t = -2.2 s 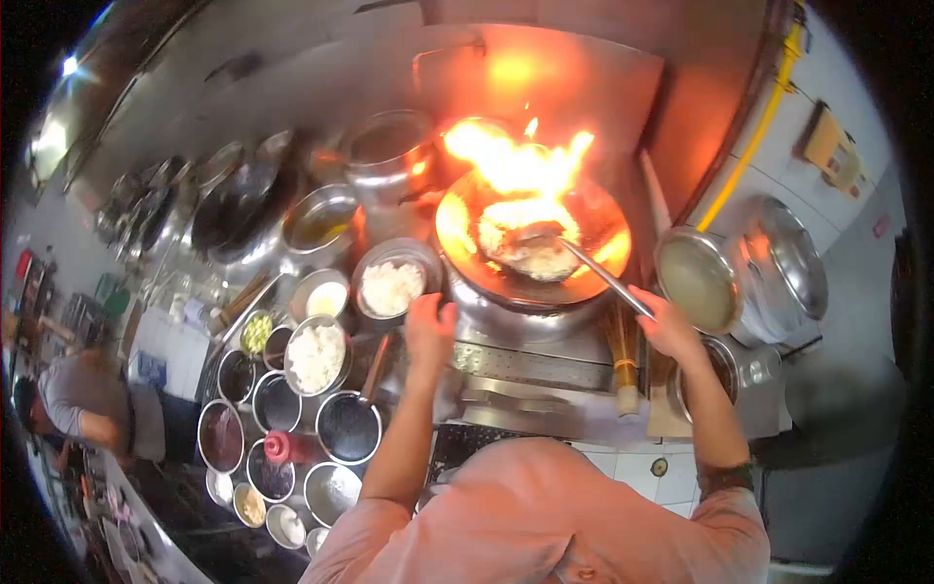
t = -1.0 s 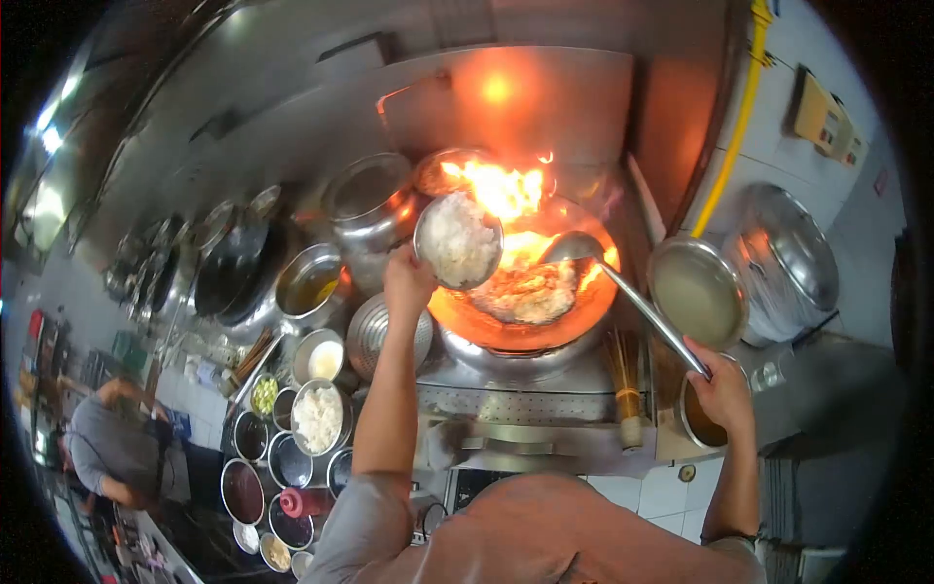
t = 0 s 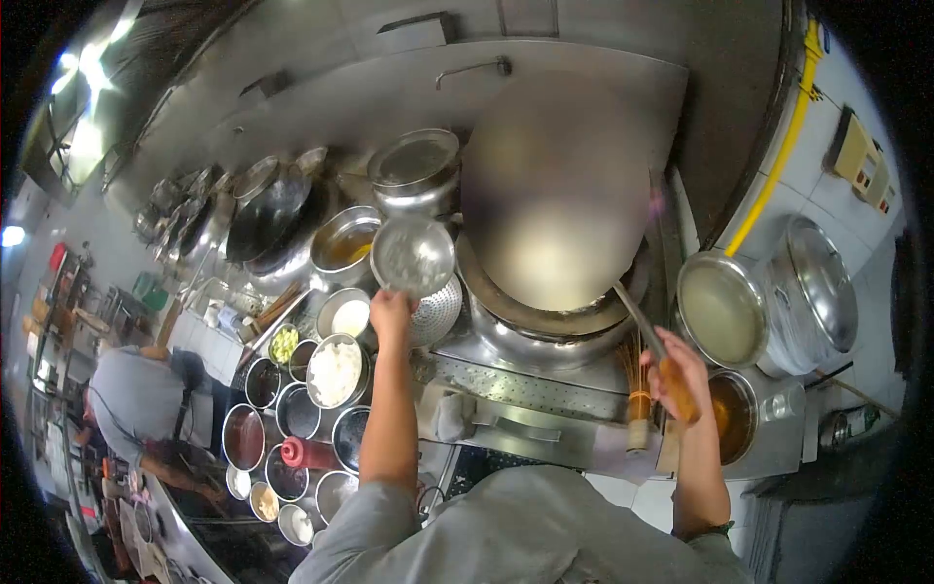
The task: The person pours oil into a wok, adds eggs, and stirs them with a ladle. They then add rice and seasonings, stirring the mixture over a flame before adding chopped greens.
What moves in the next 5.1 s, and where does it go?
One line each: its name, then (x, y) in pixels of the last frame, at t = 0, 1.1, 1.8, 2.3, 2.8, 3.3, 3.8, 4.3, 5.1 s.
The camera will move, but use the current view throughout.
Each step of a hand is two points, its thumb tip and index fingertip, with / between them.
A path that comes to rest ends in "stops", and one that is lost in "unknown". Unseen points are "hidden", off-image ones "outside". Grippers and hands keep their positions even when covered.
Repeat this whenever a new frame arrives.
long metal ladle with wooden handle: (636, 318) (597, 209) (613, 214) (597, 184) (567, 189) (599, 211) (702, 236) (588, 191) (610, 218)
steel rice bowl: (413, 257) (415, 305) (415, 305) (415, 305) (415, 305) (415, 305) (415, 305) (415, 305) hidden
steel rice bowl: (337, 371) (337, 371) (337, 371) (337, 371) (336, 371) (324, 342) (556, 252) (438, 237) (408, 303)
left hand: (407, 291)/(405, 297) (549, 345)/(544, 326) (540, 355)/(529, 351) (381, 360)/(363, 343) (317, 401)/(323, 402) (299, 373)/(303, 370) (532, 257)/(531, 252) (418, 278)/(414, 279) (546, 361)/(533, 356)
right hand: (669, 340)/(659, 327) (600, 109)/(605, 130) (648, 119)/(657, 149) (598, 101)/(600, 114) (564, 105)/(570, 126) (593, 118)/(597, 131) (732, 124)/(748, 167) (580, 101)/(589, 126) (621, 116)/(627, 133)

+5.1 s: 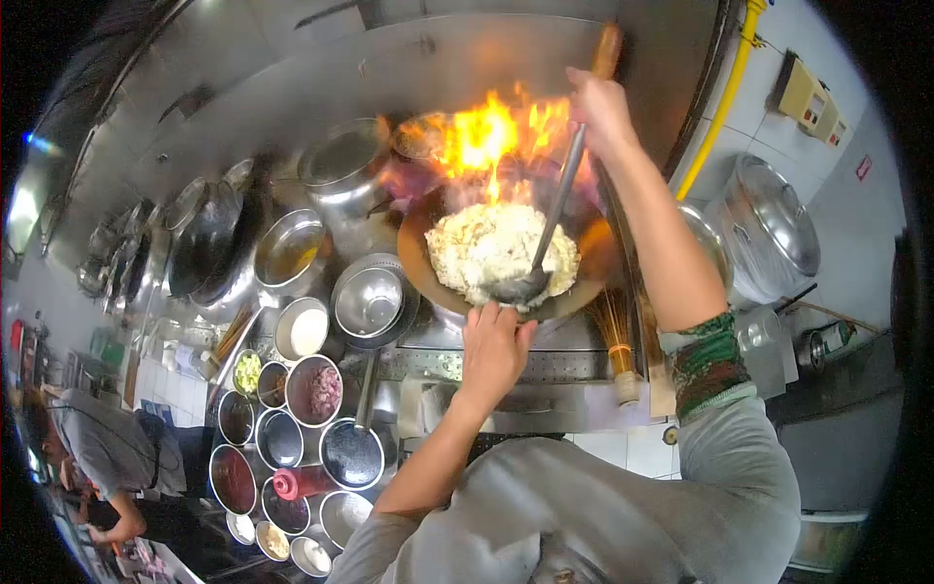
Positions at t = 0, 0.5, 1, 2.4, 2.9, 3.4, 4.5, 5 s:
long metal ladle with wooden handle: (568, 178) (600, 164) (565, 144) (549, 131) (551, 156) hidden hidden hidden
large dark wok: (505, 248) (499, 230) stops
steel rice bowl: (369, 301) (369, 301) (369, 301) (368, 300) (370, 295) (326, 335) outside outside
left hand: (527, 334)/(513, 332) (507, 315)/(503, 312) (521, 319)/(506, 301) (359, 328)/(345, 334) (361, 326)/(367, 330) (322, 391)/(321, 387) outside outside
right hand: (569, 75)/(576, 91) (598, 62)/(616, 88) (559, 59)/(568, 75) (536, 36)/(554, 60) (541, 78)/(554, 93) (552, 100)/(549, 80) (548, 373)/(538, 370) (523, 498)/(515, 504)

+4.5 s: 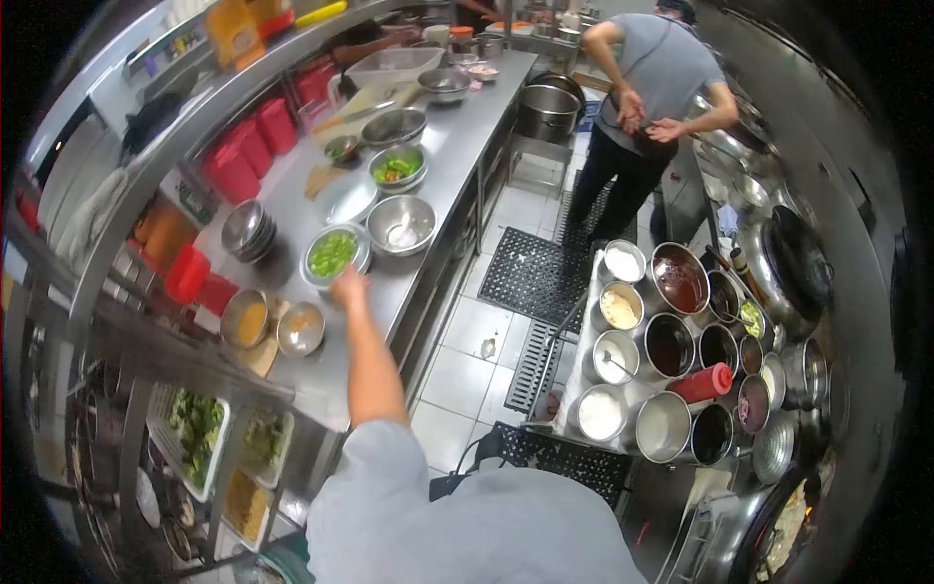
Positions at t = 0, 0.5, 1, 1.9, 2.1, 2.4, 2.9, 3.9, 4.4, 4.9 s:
long metal ladle with wooden handle: hidden hidden (753, 581) (828, 543) (812, 566) hidden hidden hidden hidden hidden
large dark wok: (784, 529) (784, 529) (784, 529) (784, 529) (782, 539) (780, 544) (780, 541) (767, 543) stops
small steel bowl for chopped greens: (333, 254) (332, 249) (513, 221) (773, 447) stops
left hand: (338, 263)/(352, 274) (315, 264)/(318, 266) (503, 266)/(502, 260) (783, 512)/(787, 501) (768, 561)/(779, 555) (768, 570)/(772, 564) (771, 559)/(774, 552) (750, 562)/(754, 555) (769, 559)/(773, 552) (773, 571)/(776, 565)
right hand: outside (642, 574)/(632, 565) outside unknown

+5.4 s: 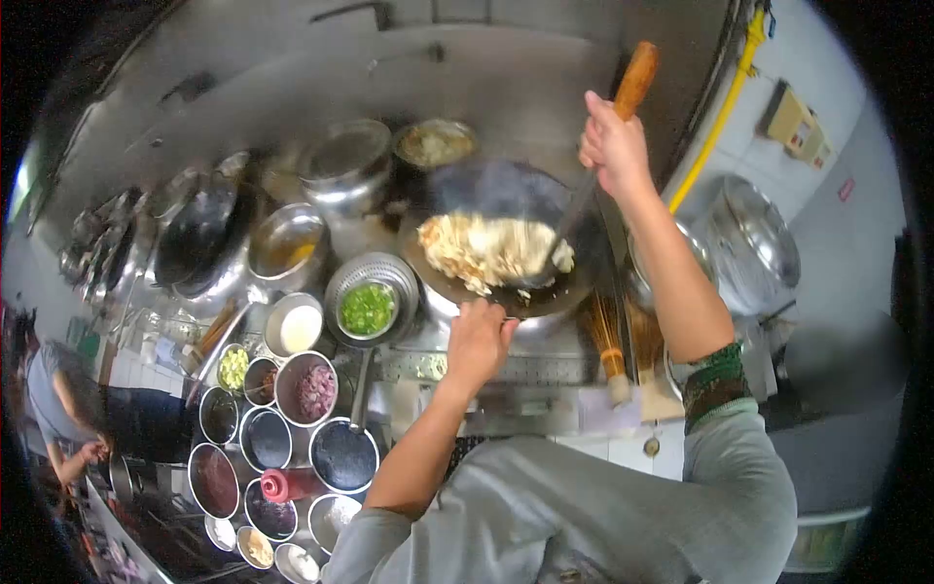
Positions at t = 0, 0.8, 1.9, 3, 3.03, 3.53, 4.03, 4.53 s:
long metal ladle with wooden handle: (581, 197) (509, 145) (595, 111) hidden hidden hidden hidden hidden
small steel bowl for chopped greens: (366, 308) (368, 310) (440, 202) hidden hidden hidden outside hidden
left hand: (514, 324)/(501, 323) (357, 331)/(344, 341) (421, 225)/(415, 226) unknown
right hand: (591, 90)/(606, 122) (460, 70)/(483, 92) (583, 25)/(597, 55) unknown

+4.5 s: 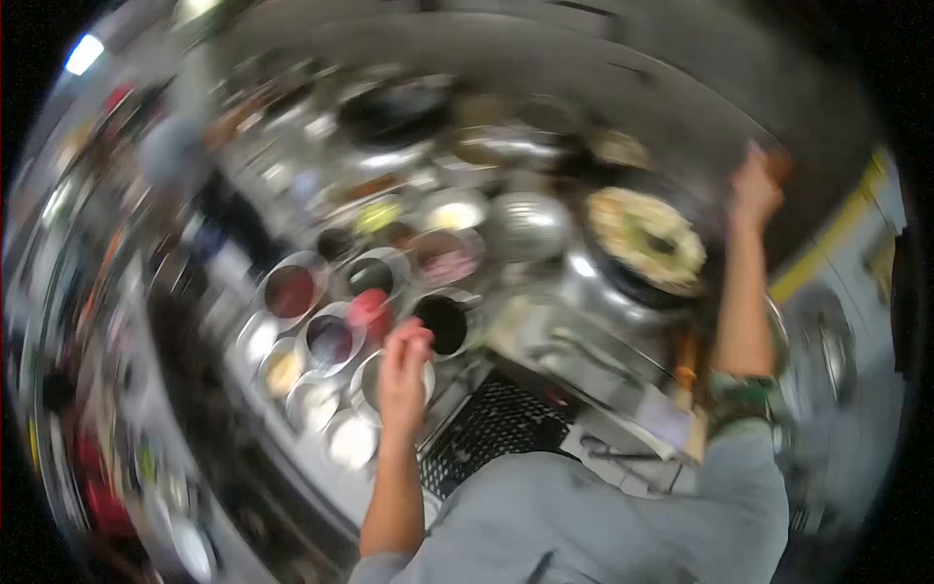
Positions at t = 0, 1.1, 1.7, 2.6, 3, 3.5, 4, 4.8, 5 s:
long metal ladle with wooden handle: hidden (735, 200) (727, 196) (753, 182) (715, 182) (728, 204) (731, 196) (726, 192) (733, 205)
large dark wok: (645, 239) (648, 237) (649, 232) (653, 231) (653, 233) (659, 239) (662, 225) stops
left hand: (419, 340)/(424, 331) (654, 284)/(647, 279) (651, 271)/(647, 265) (655, 273)/(648, 268) (654, 276)/(646, 272) (642, 311)/(636, 308) (653, 266)/(651, 263) (647, 306)/(639, 300) (644, 302)/(637, 294)
right hand: (753, 147)/(744, 159) (773, 147)/(774, 168) (748, 147)/(751, 157) (788, 137)/(790, 161) (739, 134)/(742, 150) (747, 146)/(753, 164) (752, 149)/(757, 169) (745, 134)/(749, 151) (765, 151)/(769, 171)

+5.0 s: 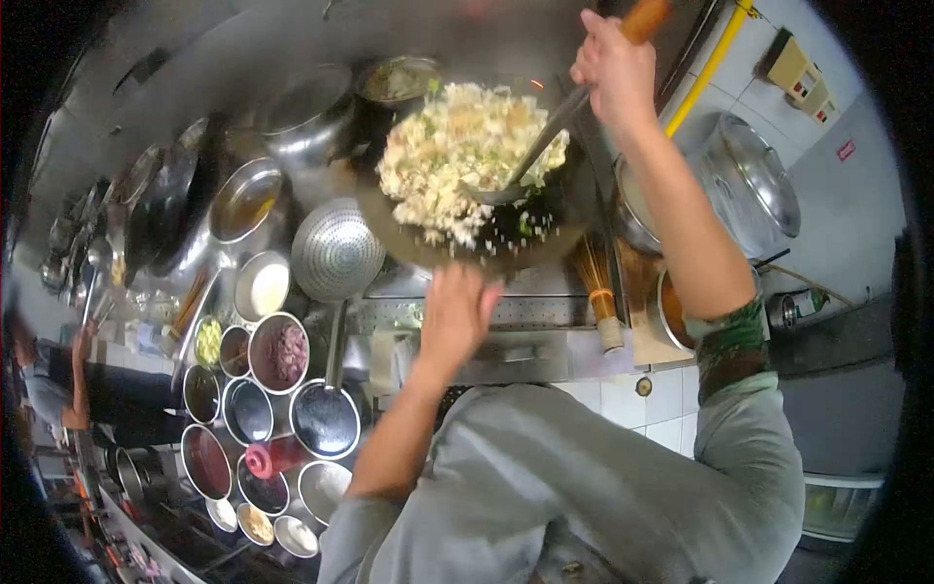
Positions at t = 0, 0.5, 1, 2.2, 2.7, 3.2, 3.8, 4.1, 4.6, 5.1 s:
long metal ladle with wooden handle: (562, 117) hidden hidden (521, 91) (457, 67) (487, 78) (586, 78) (584, 70) (523, 81) (570, 131)
red squeeze bottle: (273, 457) (273, 457) (273, 457) (273, 457) (273, 457) (270, 456) (244, 463) (244, 449) (348, 305) (388, 226)

